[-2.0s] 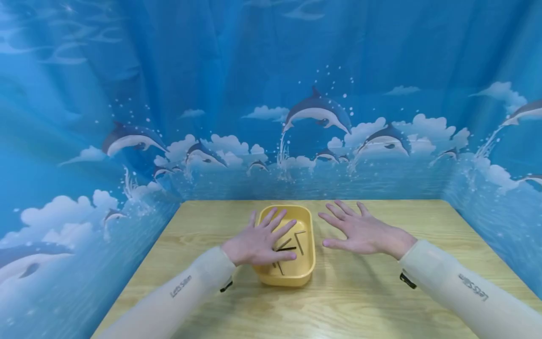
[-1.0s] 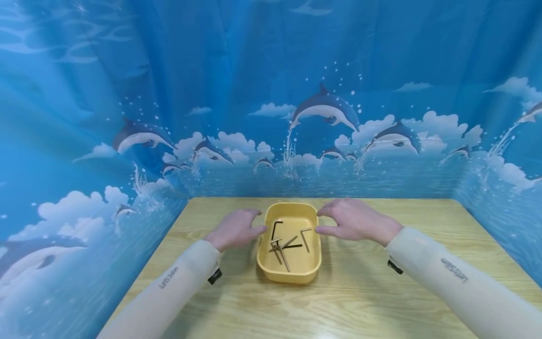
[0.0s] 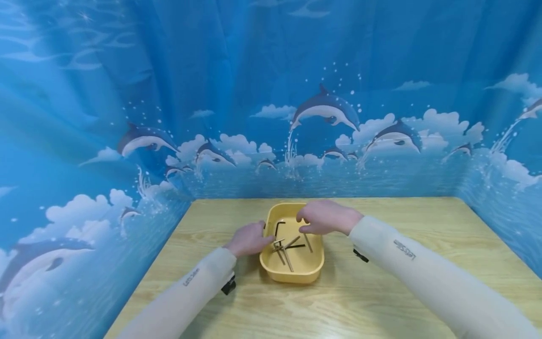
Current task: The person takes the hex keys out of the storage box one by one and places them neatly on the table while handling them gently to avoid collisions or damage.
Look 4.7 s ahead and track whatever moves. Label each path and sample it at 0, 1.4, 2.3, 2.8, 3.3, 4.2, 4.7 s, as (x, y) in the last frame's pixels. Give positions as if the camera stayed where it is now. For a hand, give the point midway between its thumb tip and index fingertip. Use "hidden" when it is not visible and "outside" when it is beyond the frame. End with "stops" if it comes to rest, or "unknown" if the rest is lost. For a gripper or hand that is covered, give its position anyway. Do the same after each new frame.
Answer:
small silver hex key: (293, 242) (289, 242) hidden hidden (302, 227) (334, 228) (336, 236)
right hand: (297, 229) (291, 234) (292, 243) (296, 235) (311, 229) (343, 234) (346, 240)

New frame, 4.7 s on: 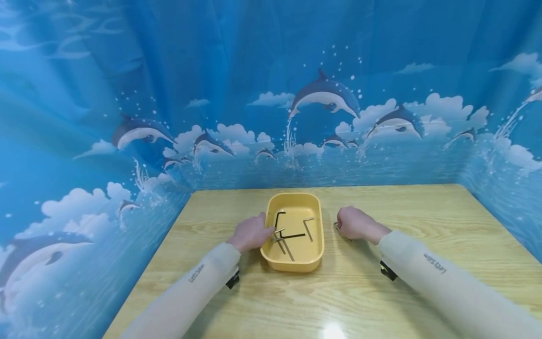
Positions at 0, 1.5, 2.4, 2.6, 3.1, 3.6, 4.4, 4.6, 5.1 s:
right hand: (346, 230) (334, 232) (334, 228) (335, 225) (318, 209) (294, 217) (290, 227) (292, 228) (292, 236)

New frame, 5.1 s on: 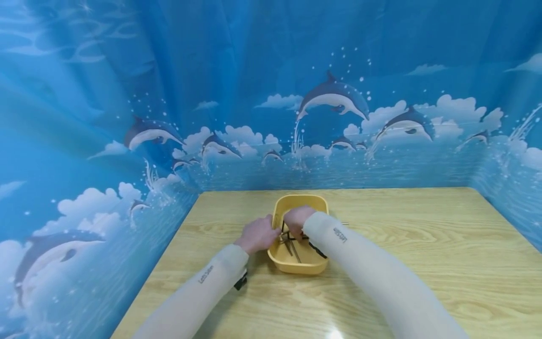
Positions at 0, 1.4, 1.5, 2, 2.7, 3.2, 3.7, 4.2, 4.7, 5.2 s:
black hex key: (299, 238) (322, 216) (329, 217) (349, 220) (358, 233) (357, 236) (354, 234) stops
right hand: (299, 237) (323, 219) (330, 219) (350, 221) (359, 233) (357, 235) (356, 233) (355, 232) stops

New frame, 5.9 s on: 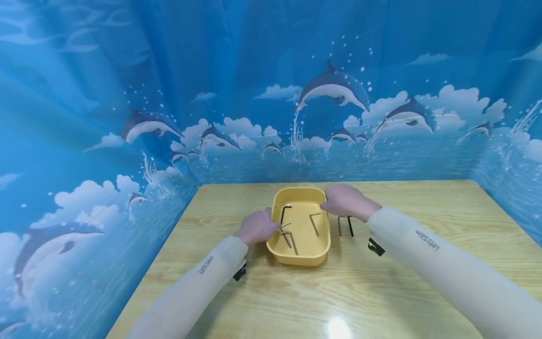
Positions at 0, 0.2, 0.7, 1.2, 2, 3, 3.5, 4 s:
long silver hex key: (294, 243) (294, 243) (294, 243) (294, 243) (294, 244) (308, 237) (311, 230) (327, 231)
right hand: (327, 208) (314, 207) (292, 211) (289, 224) (288, 232) (294, 224) (303, 218) (325, 218)

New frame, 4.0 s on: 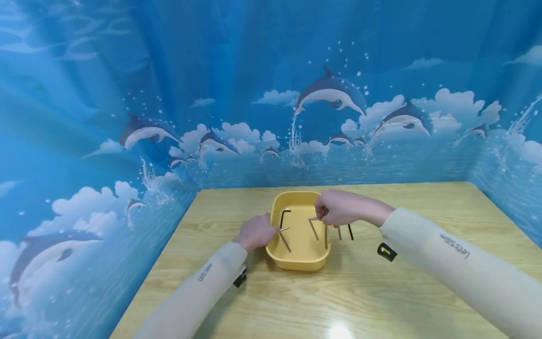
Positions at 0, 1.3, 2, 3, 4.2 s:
long silver hex key: (326, 234) (364, 246) (366, 250) (367, 242) (366, 239)
right hand: (324, 221) (364, 235) (362, 236) (369, 231) (366, 230)

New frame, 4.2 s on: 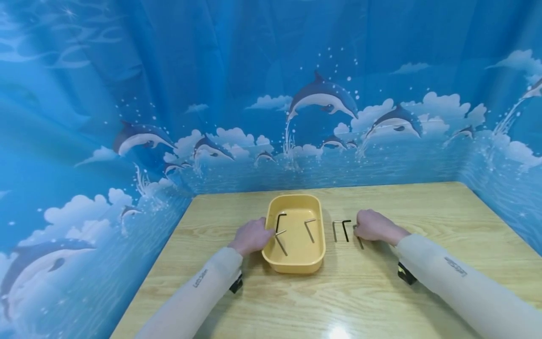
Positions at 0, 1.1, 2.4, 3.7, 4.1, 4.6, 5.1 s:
long silver hex key: (360, 240) (356, 234) (349, 228) stops
medium silver hex key: (309, 230) (309, 230) (309, 230) hidden hidden hidden (295, 224)
right hand: (360, 232) (357, 229) (325, 212) (300, 219) (302, 226) (299, 220) (290, 218)

